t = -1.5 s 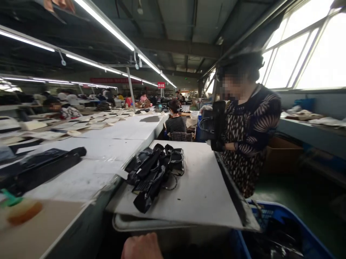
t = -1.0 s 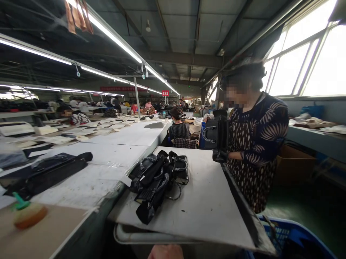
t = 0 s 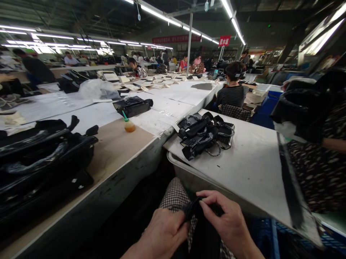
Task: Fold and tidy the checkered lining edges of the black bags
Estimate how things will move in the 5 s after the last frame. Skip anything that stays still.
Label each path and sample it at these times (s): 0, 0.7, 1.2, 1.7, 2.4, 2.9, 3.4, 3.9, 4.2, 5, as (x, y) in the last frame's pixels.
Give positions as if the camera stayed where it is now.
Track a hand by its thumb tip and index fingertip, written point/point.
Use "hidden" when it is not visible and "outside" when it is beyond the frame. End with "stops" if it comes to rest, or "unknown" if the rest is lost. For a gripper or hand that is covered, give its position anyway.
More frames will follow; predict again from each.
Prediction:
black glossy handbag: (201, 236) (191, 244) (182, 252) (181, 255) (197, 239) (194, 253) (200, 256) (198, 252) (193, 241) (187, 233)
left hand: (186, 221)/(178, 234) (196, 205)/(192, 207) (179, 223)/(178, 228) (168, 258)/outside (167, 201)/(175, 178) (181, 211)/(187, 207) (188, 201)/(183, 203) (186, 200)/(182, 203) (187, 202)/(182, 204) (182, 201)/(181, 205)
right hand: (204, 204)/(205, 209) (200, 198)/(212, 202) (195, 192)/(205, 196) (162, 207)/(176, 194) (199, 215)/(195, 191) (207, 242)/(200, 218) (206, 239)/(199, 214) (207, 232)/(200, 213) (207, 228)/(199, 215) (197, 216)/(187, 201)

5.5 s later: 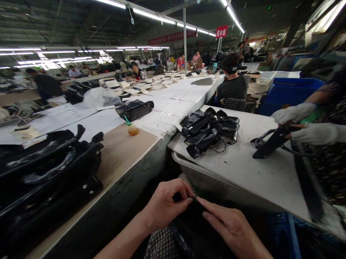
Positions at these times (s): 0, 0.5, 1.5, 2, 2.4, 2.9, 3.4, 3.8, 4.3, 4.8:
black glossy handbag: (197, 235) (190, 225) (191, 231) (190, 237) (186, 236) (181, 233) (183, 235) (180, 236) stops
left hand: (188, 201)/(183, 206) (187, 204)/(187, 187) (178, 203)/(171, 204) (180, 207)/(170, 206) (174, 216)/(168, 202) (167, 216)/(163, 206) (166, 223)/(160, 212) (163, 217)/(161, 210) (166, 215)/(163, 207) (165, 213)/(162, 206)
right hand: (205, 217)/(194, 201) (191, 215)/(188, 191) (184, 205)/(177, 201) (181, 204)/(174, 200) (174, 201)/(169, 203) (165, 205)/(158, 205) (170, 206)/(163, 209) (169, 210)/(162, 205) (173, 206)/(165, 209) (172, 204)/(170, 211)

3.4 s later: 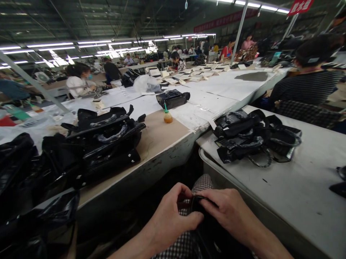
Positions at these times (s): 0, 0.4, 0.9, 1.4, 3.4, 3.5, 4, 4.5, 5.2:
black glossy handbag: (215, 236) (213, 235) (214, 237) (212, 236) (204, 203) (204, 203) (196, 195) (207, 223) (206, 233)
left hand: (197, 215)/(193, 202) (197, 208)/(195, 201) (200, 208)/(197, 198) (198, 205)/(195, 197) unknown
right hand: (202, 201)/(194, 200) (202, 204)/(195, 196) (210, 203)/(201, 202) (208, 201)/(204, 206) (204, 200)/(200, 196) (204, 199)/(202, 198) (199, 197)/(202, 199) (201, 198)/(201, 201) (203, 196)/(203, 202)

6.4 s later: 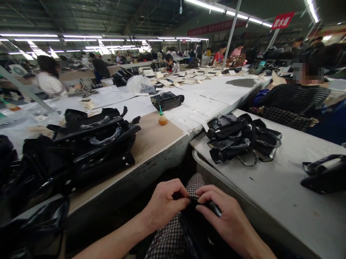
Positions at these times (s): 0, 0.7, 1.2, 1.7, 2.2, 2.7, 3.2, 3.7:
black glossy handbag: (204, 234) (202, 234) (205, 235) (207, 231) (209, 235) (205, 239) (210, 238) (213, 239)
left hand: (188, 201)/(188, 202) (190, 202)/(189, 205) (204, 211)/(197, 203) (199, 199)/(205, 198) (202, 204)/(205, 203) (200, 209)/(199, 202) (202, 199)/(200, 203) (197, 201)/(192, 206)
right hand: (201, 206)/(201, 208) (202, 202)/(204, 209) (205, 204)/(205, 198) (209, 206)/(202, 203) (206, 214)/(204, 213) (203, 207)/(202, 214) (205, 204)/(205, 211) (213, 204)/(202, 199)

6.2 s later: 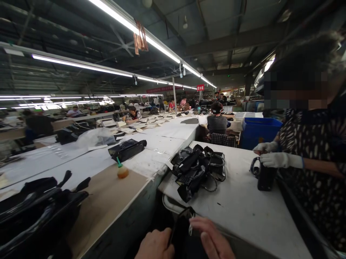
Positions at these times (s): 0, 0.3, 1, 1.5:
black glossy handbag: (187, 239) (162, 258) outside outside
left hand: (165, 246)/(168, 249) (155, 249)/outside outside outside

